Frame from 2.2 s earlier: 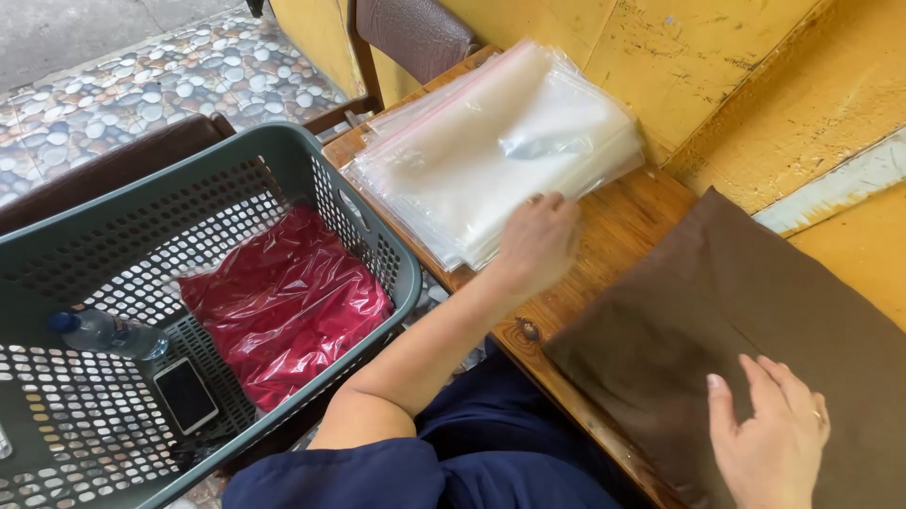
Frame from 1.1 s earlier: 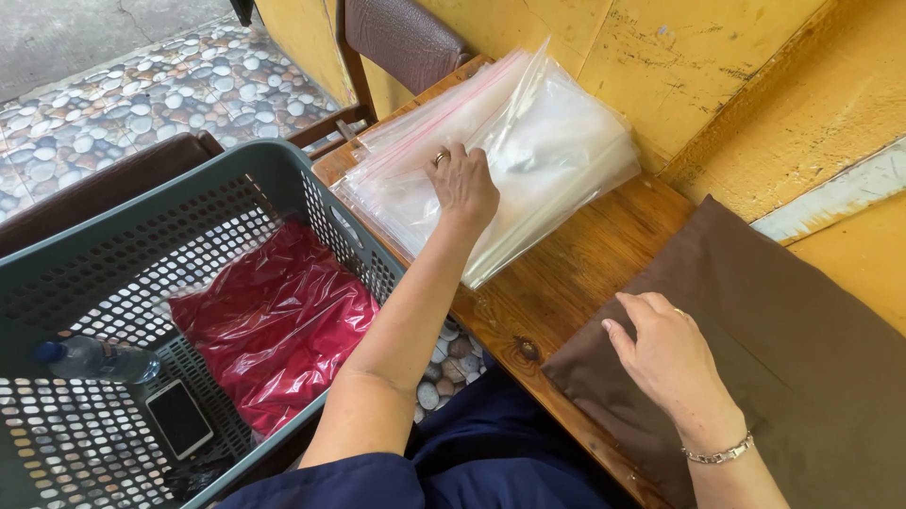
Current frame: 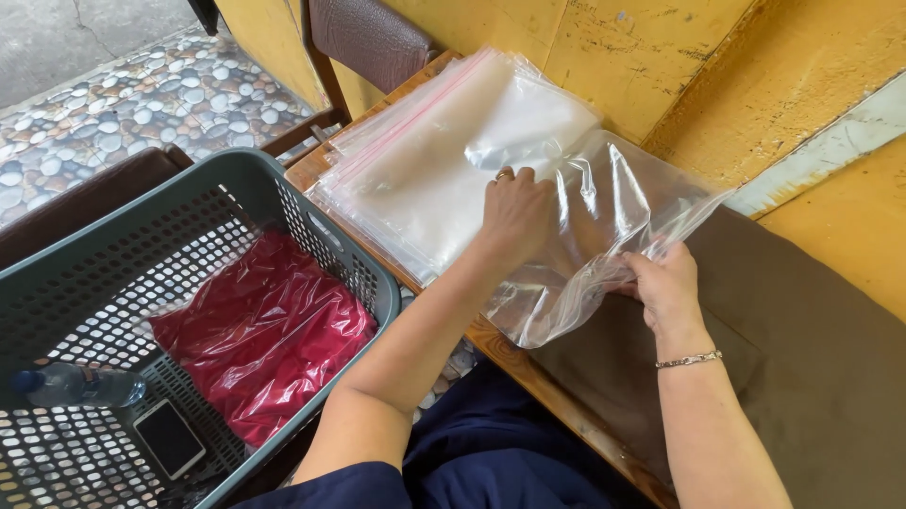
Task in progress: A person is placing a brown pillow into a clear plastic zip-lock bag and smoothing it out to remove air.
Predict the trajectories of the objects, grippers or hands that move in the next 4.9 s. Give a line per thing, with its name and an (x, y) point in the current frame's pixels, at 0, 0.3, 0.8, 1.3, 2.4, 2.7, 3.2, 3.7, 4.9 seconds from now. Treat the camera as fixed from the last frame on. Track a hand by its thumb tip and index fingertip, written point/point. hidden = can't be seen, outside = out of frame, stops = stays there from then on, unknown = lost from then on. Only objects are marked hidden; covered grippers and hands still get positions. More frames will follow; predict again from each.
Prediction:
brown pillow: (764, 368) (764, 368) (764, 368) (764, 368) (764, 368) (764, 368) (764, 368) (764, 368) (808, 396)
clear plastic zip-lock bag: (595, 226) (604, 235) (700, 308) (731, 358) (645, 266) (618, 267) (643, 264) (619, 258) (586, 238)
left hand: (550, 218)/(546, 208) (521, 216)/(521, 207) (514, 220)/(522, 215) (692, 376)/(683, 307) (715, 375)/(707, 321) (693, 358)/(687, 317) (643, 276)/(675, 251) (672, 362)/(653, 319) (659, 320)/(633, 288)
right hand: (618, 252)/(643, 242) (652, 262)/(681, 240) (829, 333)/(807, 332) (896, 420)/(895, 419) (714, 307)/(711, 327) (707, 316)/(701, 320) (723, 332)/(716, 328) (806, 305)/(818, 296) (667, 437)/(714, 391)

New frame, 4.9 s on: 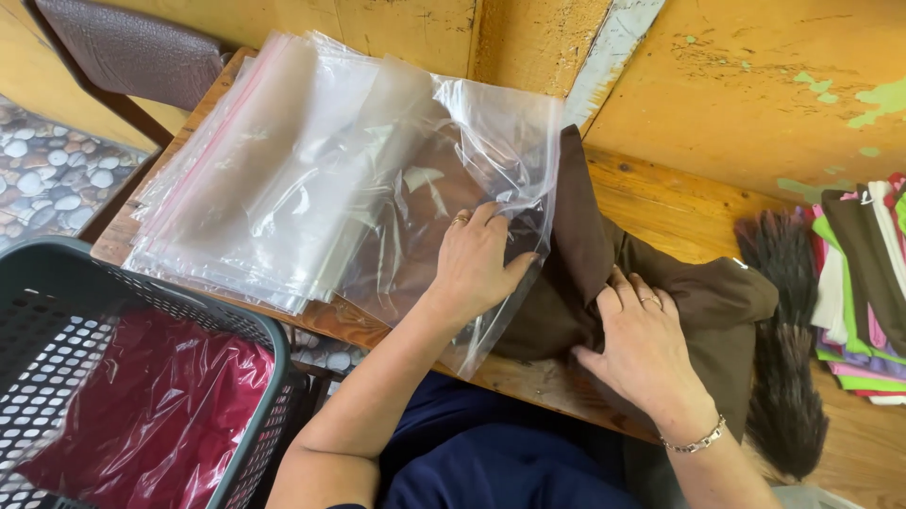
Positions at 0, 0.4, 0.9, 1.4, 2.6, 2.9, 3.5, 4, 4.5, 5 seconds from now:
brown pillow: (637, 290) (695, 282) (713, 287) (731, 295) (733, 284) (713, 270) (664, 291) (651, 285) (649, 277) (636, 266)
clear plastic zip-lock bag: (432, 205) (399, 193) (415, 179) (458, 208) (477, 196) (482, 233) (484, 225) (461, 212) (452, 200) (457, 183)
left hand: (532, 255)/(501, 233) (463, 228)/(484, 212) (498, 217)/(519, 156) (524, 251)/(540, 232) (554, 262)/(611, 217) (557, 257)/(607, 215) (578, 259)/(603, 211) (570, 287)/(572, 236) (560, 278)/(573, 235) (597, 276)/(605, 237)
right hand: (579, 355)/(602, 298) (712, 299)/(704, 229) (753, 296)/(715, 257) (783, 310)/(748, 266) (783, 280)/(738, 242) (747, 254)/(733, 225) (681, 289)/(674, 255) (644, 281)/(658, 242) (579, 320)/(592, 287) (547, 301)/(572, 261)

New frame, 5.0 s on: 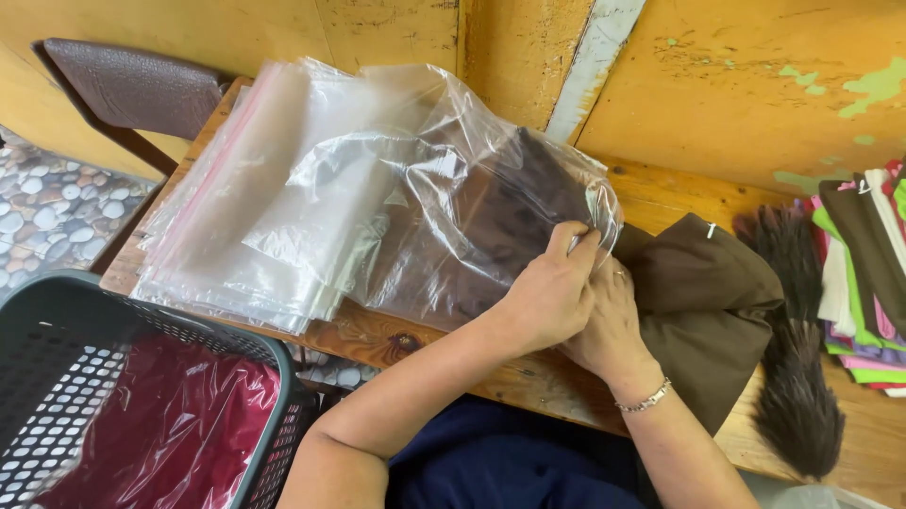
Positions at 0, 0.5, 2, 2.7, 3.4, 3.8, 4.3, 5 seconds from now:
brown pillow: (630, 269) (626, 267) (619, 255) (623, 256) (621, 272) (582, 252) (577, 240) (589, 235)
clear plastic zip-lock bag: (446, 198) (441, 198) (478, 172) (471, 170) (457, 171) (455, 172) (471, 179) (476, 177)
left hand: (588, 282)/(595, 243) (596, 219)/(565, 169) (656, 263)/(646, 222) (631, 251)/(624, 215) (620, 242)/(613, 208) (602, 243)/(595, 203) (621, 256)/(600, 211) (553, 274)/(563, 269)
right hand: (544, 308)/(566, 267) (563, 314)/(578, 247) (617, 261)/(614, 263) (568, 303)/(596, 239) (627, 357)/(675, 260) (635, 300)/(639, 276) (672, 276)/(676, 252) (669, 280)/(681, 261)

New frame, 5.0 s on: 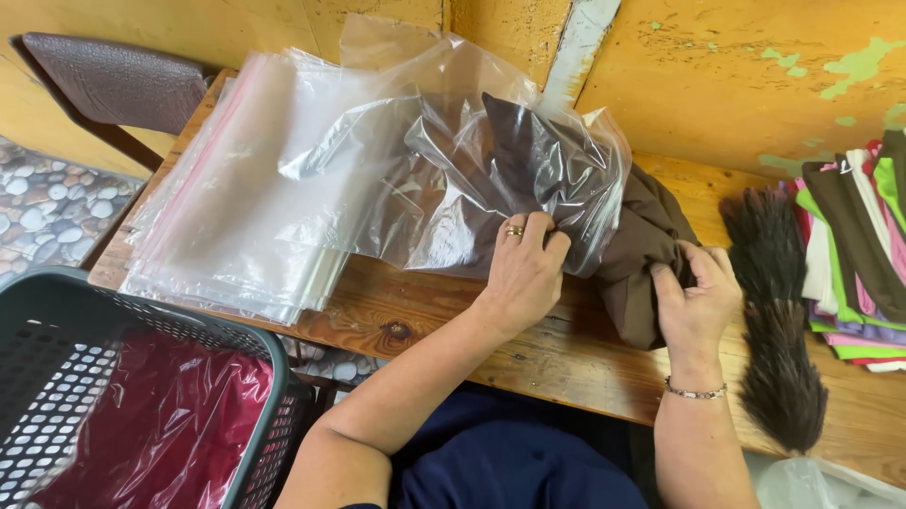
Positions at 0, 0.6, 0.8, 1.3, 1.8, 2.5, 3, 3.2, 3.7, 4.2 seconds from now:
brown pillow: (580, 219) (579, 225) (575, 226) (574, 224) (575, 226) (580, 248) (612, 258) (578, 251) (571, 231) (555, 225)
clear plastic zip-lock bag: (467, 163) (449, 170) (445, 168) (461, 144) (483, 156) (494, 186) (518, 218) (518, 209) (512, 209) (510, 209)
left hand: (545, 258)/(555, 253) (625, 216)/(590, 206) (606, 200)/(567, 156) (632, 252)/(639, 239) (701, 308)/(694, 273) (615, 238)/(598, 176) (582, 213)/(564, 190) (589, 231)/(568, 175) (574, 223)/(534, 181) (630, 249)/(620, 189)
right hand: (659, 262)/(671, 243) (632, 274)/(635, 262) (622, 281)/(634, 260) (620, 274)/(631, 270) (651, 261)/(674, 248) (626, 333)/(657, 257) (718, 309)/(721, 252) (640, 313)/(661, 258) (664, 284)/(655, 262) (624, 258)/(631, 241)

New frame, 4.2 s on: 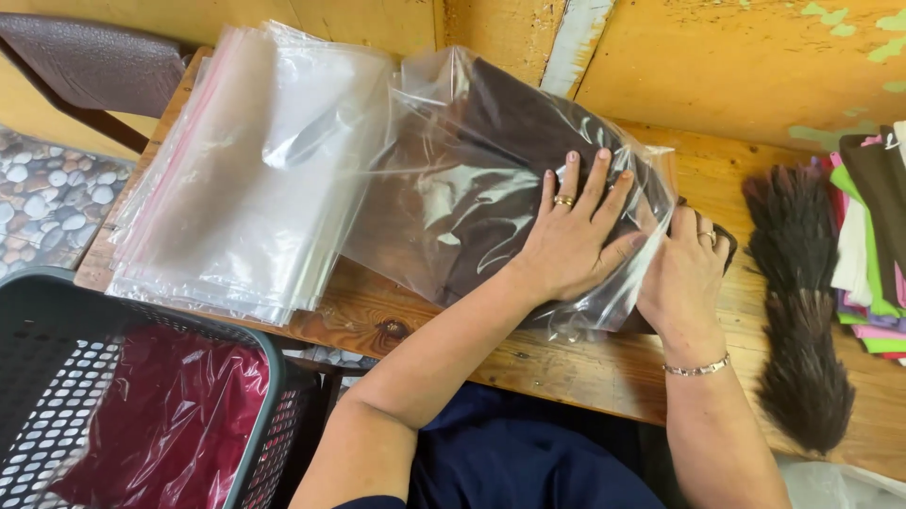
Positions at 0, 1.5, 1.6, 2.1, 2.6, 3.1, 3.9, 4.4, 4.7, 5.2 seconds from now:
brown pillow: (559, 212) (531, 186) (543, 200) (526, 200) (540, 211) (543, 210) (544, 219) (572, 228) (567, 217) (551, 219)
clear plastic zip-lock bag: (510, 198) (524, 190) (529, 201) (518, 193) (531, 217) (535, 213) (545, 226) (572, 234) (567, 224) (575, 227)
left hand: (641, 240)/(630, 174) (665, 270)/(677, 198) (642, 257)/(652, 184) (632, 243)/(620, 172) (668, 290)/(689, 219) (644, 243)/(635, 163) (654, 300)/(658, 204) (656, 292)/(651, 194) (635, 261)/(627, 180) (657, 285)/(663, 206)
right hand: (634, 248)/(642, 229) (648, 262)/(675, 224) (667, 236)/(701, 218) (630, 330)/(660, 212) (679, 255)/(696, 216) (628, 260)/(674, 250) (701, 229)/(696, 213) (685, 227)/(689, 255) (674, 246)/(713, 218) (683, 220)/(691, 208)

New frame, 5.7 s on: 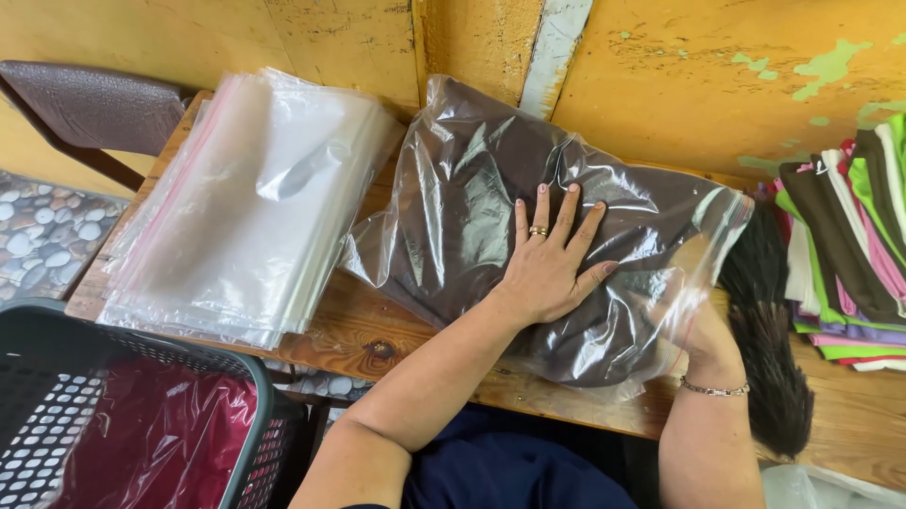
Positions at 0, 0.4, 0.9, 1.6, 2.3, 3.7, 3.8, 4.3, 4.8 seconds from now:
brown pillow: (538, 238) (542, 237) (538, 237) (556, 239) (560, 257) (563, 270) (566, 269) (571, 269) (564, 264)
clear plastic zip-lock bag: (545, 243) (549, 243) (555, 243) (575, 250) (571, 267) stops
left hand: (612, 266)/(603, 205) (611, 262)/(596, 199) (624, 281)/(615, 203) (621, 258)/(605, 194) (617, 228)/(587, 178) (596, 243)/(571, 199) (597, 244)/(572, 198) (597, 245)/(573, 199) (597, 248)/(567, 190)
right hand: (627, 301)/(631, 275) (612, 281)/(639, 231) (611, 287)/(644, 232) (659, 244)/(650, 261) (633, 254)/(630, 253) (699, 258)/(688, 255) (694, 258)/(686, 251) (662, 278)/(664, 266) (654, 272)/(662, 254)

